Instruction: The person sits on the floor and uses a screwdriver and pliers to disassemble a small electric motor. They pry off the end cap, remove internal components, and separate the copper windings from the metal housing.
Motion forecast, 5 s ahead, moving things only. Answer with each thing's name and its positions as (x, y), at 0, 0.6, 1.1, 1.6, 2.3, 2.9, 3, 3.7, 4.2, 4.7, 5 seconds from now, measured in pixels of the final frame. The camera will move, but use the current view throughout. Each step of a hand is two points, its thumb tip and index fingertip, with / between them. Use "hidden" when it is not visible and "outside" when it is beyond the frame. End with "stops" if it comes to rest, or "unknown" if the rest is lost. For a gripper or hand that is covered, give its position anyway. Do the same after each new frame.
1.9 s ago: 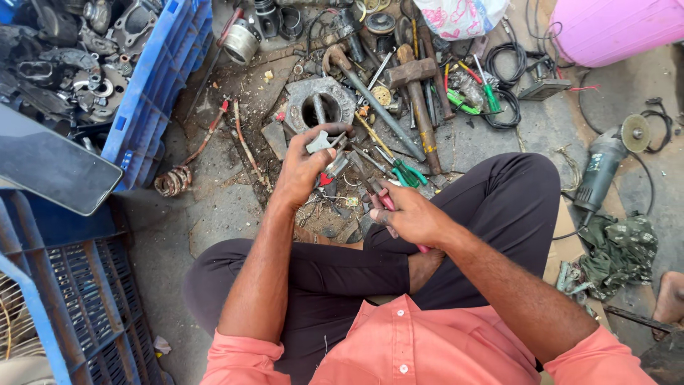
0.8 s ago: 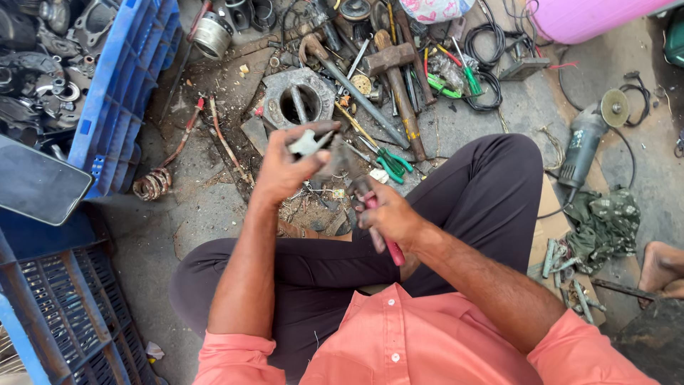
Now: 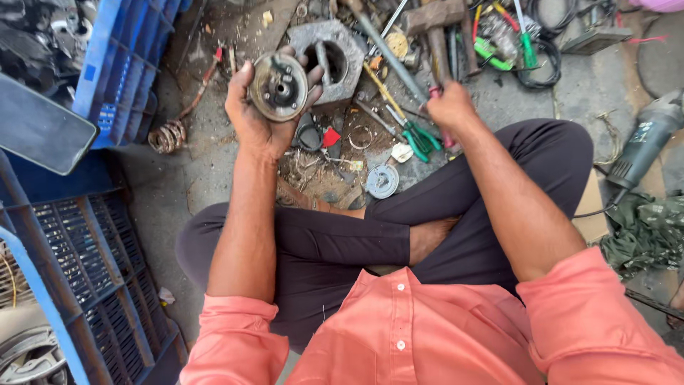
round metal motor end cap: (278, 87) (282, 82) (284, 80) (294, 82) (371, 44) (355, 86) (359, 83) (333, 102) (289, 73) (285, 71) (282, 75)
pink-handled pliers: (440, 102) (425, 88) (415, 96) (397, 103) stops
long yellow screwdriver with green handle: (397, 108) (397, 108) (397, 108) (397, 108) (397, 108) (397, 108) (397, 108) (397, 108) (397, 108) (388, 103) (390, 89)
left hand: (245, 63)/(289, 47) (236, 57)/(293, 44) (235, 55)/(294, 41) (258, 58)/(307, 49) (256, 46)/(276, 39) (266, 48)/(280, 42) (265, 48)/(280, 41) (294, 59)/(314, 62) (247, 48)/(294, 38) (242, 48)/(291, 28) (242, 55)/(289, 32)
right hand: (426, 105)/(434, 90) (425, 108)/(453, 73) (422, 110)/(446, 80) (353, 111)/(358, 102) (386, 67)/(382, 51) (365, 85)/(367, 91) (372, 80)/(370, 81) (349, 101)/(372, 91) (425, 110)/(436, 100) (407, 127)/(423, 115) (434, 127)/(444, 109)

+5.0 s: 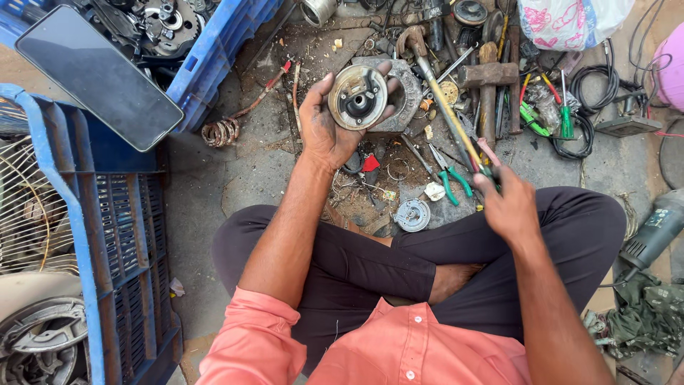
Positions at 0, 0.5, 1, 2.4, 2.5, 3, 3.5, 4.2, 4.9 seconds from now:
round metal motor end cap: (357, 97) (353, 96) (352, 95) (344, 87) (344, 92) (343, 103) (343, 104) (340, 103) (336, 106)
long yellow screwdriver with green handle: (462, 135) hidden (342, 218) (381, 226) (391, 224) (378, 230) (368, 242) (362, 238) (400, 232)
left hand: (327, 72)/(374, 61) (326, 75)/(369, 59) (323, 65)/(356, 64) (333, 79)/(348, 67) (336, 85)/(355, 61) (335, 87)/(362, 79) (339, 76)/(371, 81) (338, 81)/(364, 88) (330, 89)/(358, 91)
right hand: (478, 176)/(489, 161) (468, 211)/(474, 189) (468, 228)/(470, 202) (484, 243)/(486, 216) (484, 243)/(490, 216) (495, 249)/(490, 223) (517, 240)/(485, 221) (512, 251)/(497, 218) (561, 242)/(528, 229)

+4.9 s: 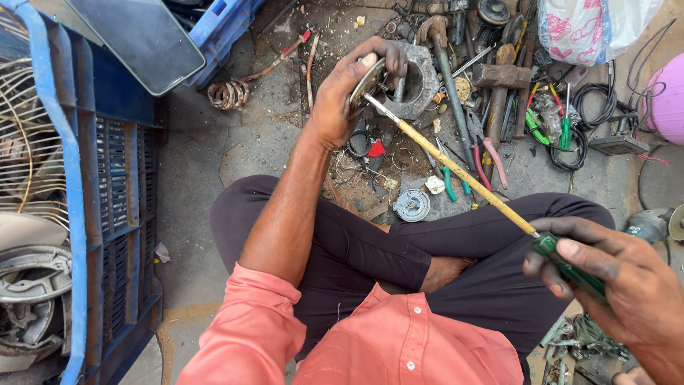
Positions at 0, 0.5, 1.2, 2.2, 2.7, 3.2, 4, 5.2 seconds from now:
round metal motor end cap: (368, 82) (364, 80) (357, 78) (350, 73) (352, 77) stops
long yellow screwdriver with green handle: (486, 194) (481, 191) (490, 179) (509, 151) (513, 142) (515, 139) (515, 135) (493, 139)
left hand: (366, 62)/(391, 70) (362, 53)/(387, 66) (354, 50)/(380, 58) (344, 40)/(370, 44) (347, 46)/(373, 48) stops
right hand: (564, 245)/(532, 230) (521, 244)/(526, 225) (551, 214)/(537, 216) (561, 181)/(569, 164) (545, 164)/(566, 145) (533, 143)/(550, 136) (525, 133)/(531, 130) (473, 142)/(491, 137)

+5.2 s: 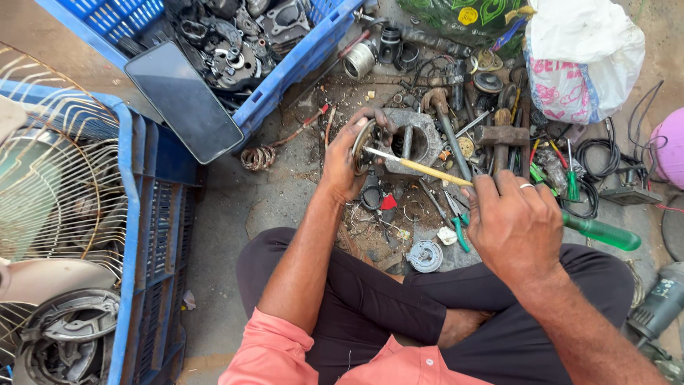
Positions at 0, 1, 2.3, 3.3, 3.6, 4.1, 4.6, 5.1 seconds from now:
round metal motor end cap: (363, 144) (367, 144) (369, 135) (367, 131) (367, 131) (369, 132) (363, 134) (356, 133)
long yellow screwdriver with green handle: (486, 190) (511, 182) (444, 218) (446, 219) (451, 225) (445, 231) (460, 219) (453, 214)
left hand: (362, 121)/(382, 122) (345, 115)/(383, 112) (348, 111)/(373, 110) (353, 111)/(371, 115) (357, 113)/(370, 117) (359, 117)/(376, 116) (353, 120)/(366, 121) (347, 116)/(359, 118)
right hand: (469, 193)/(483, 189) (524, 180)/(503, 179) (477, 265)/(481, 237) (487, 273)/(490, 245) (510, 281)/(492, 256) (498, 271)/(473, 267) (491, 256)/(513, 228) (490, 253)/(506, 242)

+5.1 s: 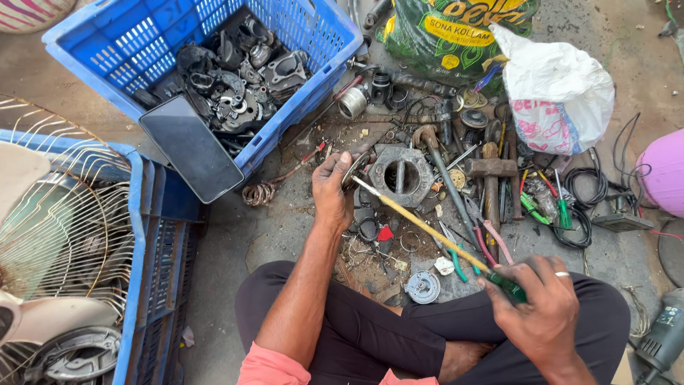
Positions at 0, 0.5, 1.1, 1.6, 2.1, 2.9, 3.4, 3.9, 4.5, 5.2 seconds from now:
round metal motor end cap: (355, 169) (355, 169) (353, 168) (351, 170) (349, 169) (348, 168) (345, 158) (348, 148) (355, 167) (359, 169)
long yellow screwdriver with green handle: (449, 244) (450, 238) (448, 225) (445, 223) (452, 218) (443, 220) (441, 207) (437, 201) (446, 219) (434, 215)
left hand: (346, 154)/(357, 155) (344, 155)/(354, 154) (345, 157)/(351, 157) (342, 160)/(355, 154) (342, 162)/(352, 156) (339, 162)/(348, 156) (335, 150)/(341, 143) (339, 144)/(350, 139) (345, 157)/(352, 151) (346, 158)/(363, 146)
right hand: (487, 282)/(502, 271) (484, 266)/(498, 256) (468, 244)/(476, 230) (458, 230)/(465, 228) (464, 227)/(470, 219) (439, 226)/(451, 211) (442, 213)/(450, 210) (435, 208)/(448, 198) (446, 227)/(454, 210) (432, 217)/(436, 210)

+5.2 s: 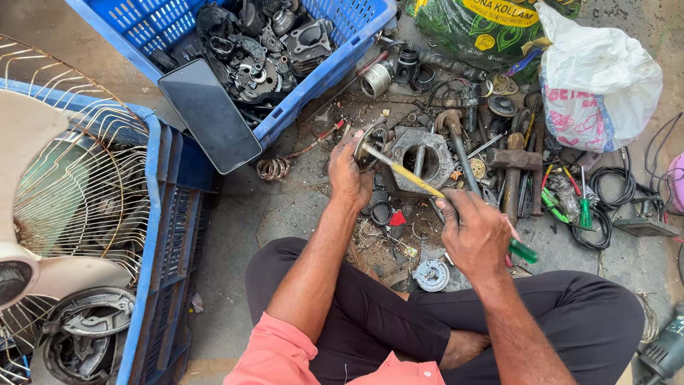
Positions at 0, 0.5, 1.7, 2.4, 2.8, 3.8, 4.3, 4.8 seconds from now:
round metal motor end cap: (370, 147) (366, 137) (379, 153) (385, 155) (387, 157) (375, 152) (377, 147) (384, 148)
long yellow screwdriver with green handle: (444, 198) (466, 203) (443, 213) (418, 214) (427, 211) (431, 222) (435, 220) (429, 221)
left hand: (357, 134)/(375, 123) (359, 131)/(368, 127) (356, 132)/(389, 130) (360, 130)/(397, 129) (370, 130)/(396, 132) (348, 124)/(387, 132) (349, 123)/(384, 119) (365, 129)/(388, 114)
right hand: (441, 200)/(445, 194) (460, 203)/(468, 198) (441, 214)/(446, 209) (420, 219)/(416, 223) (428, 217)/(418, 221) (433, 227)/(431, 221) (436, 225)/(430, 221) (430, 225)/(428, 219)

